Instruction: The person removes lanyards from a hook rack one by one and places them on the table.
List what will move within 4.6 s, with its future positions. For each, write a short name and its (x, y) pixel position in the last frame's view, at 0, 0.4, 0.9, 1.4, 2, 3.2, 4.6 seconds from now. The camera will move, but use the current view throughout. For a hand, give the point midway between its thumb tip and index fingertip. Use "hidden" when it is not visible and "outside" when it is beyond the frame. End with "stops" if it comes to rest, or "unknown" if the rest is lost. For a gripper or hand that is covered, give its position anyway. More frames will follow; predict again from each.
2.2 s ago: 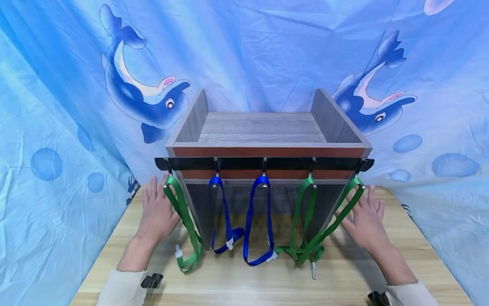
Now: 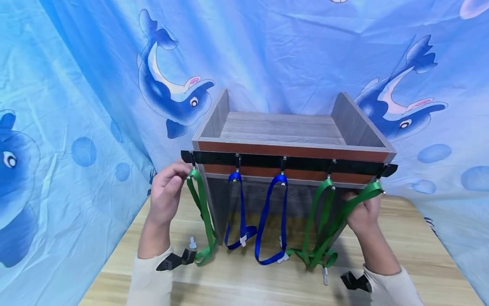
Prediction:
green lanyard: (206, 218) (206, 217) (212, 231) (215, 241) (221, 254) stops
blue lanyard: (242, 217) (242, 217) (242, 217) (242, 217) (242, 217) (242, 217) (232, 217)
left hand: (183, 175) (187, 179) (194, 199) (204, 222) (205, 218) (221, 194) (212, 183)

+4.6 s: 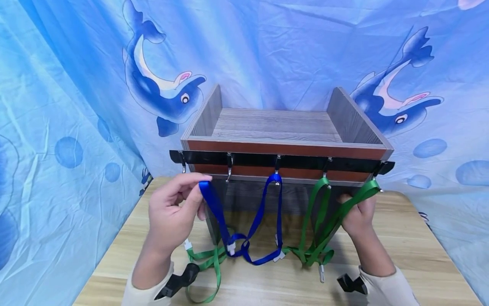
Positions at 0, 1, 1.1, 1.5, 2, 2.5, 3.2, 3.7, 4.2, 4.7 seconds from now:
blue lanyard: (222, 223) (207, 247) (205, 250) (229, 270) stops
left hand: (202, 184) (177, 205) (176, 205) (179, 200) (190, 200) (200, 196) (232, 197) (263, 198) (275, 187) (257, 190)

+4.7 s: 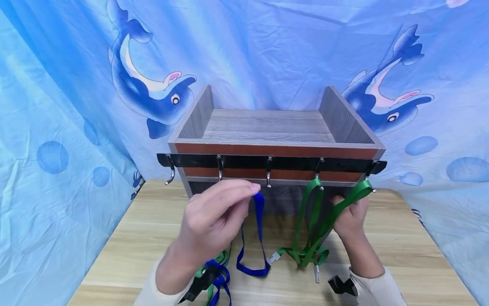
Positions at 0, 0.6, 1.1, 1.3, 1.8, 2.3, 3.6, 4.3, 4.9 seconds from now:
blue lanyard: (256, 238) (235, 258) (236, 270) stops
left hand: (248, 194) (225, 212) (233, 229) (238, 224) (247, 215) (271, 216) (314, 206) (320, 191) (321, 191)

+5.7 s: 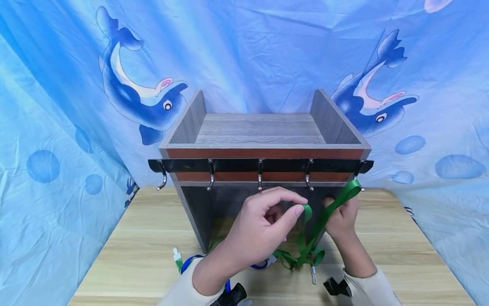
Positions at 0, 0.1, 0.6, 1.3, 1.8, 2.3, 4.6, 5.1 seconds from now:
green lanyard: (300, 240) (294, 245) (275, 257) (262, 264) (257, 262) (276, 278) stops
green lanyard: (319, 226) (319, 226) (319, 226) (319, 226) (319, 226) (319, 226) (341, 209) (332, 227)
left hand: (302, 209) (298, 212) (258, 228) (240, 226) (225, 228) (229, 228) (358, 226) (361, 225)

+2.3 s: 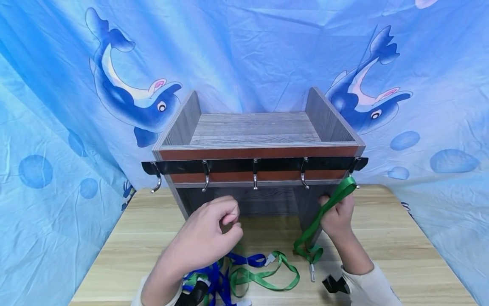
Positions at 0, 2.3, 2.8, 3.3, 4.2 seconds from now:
green lanyard: (316, 224) (337, 207) (328, 224) (317, 228) (293, 256)
left hand: (226, 229) (354, 224) (356, 222) (338, 226) (284, 242)

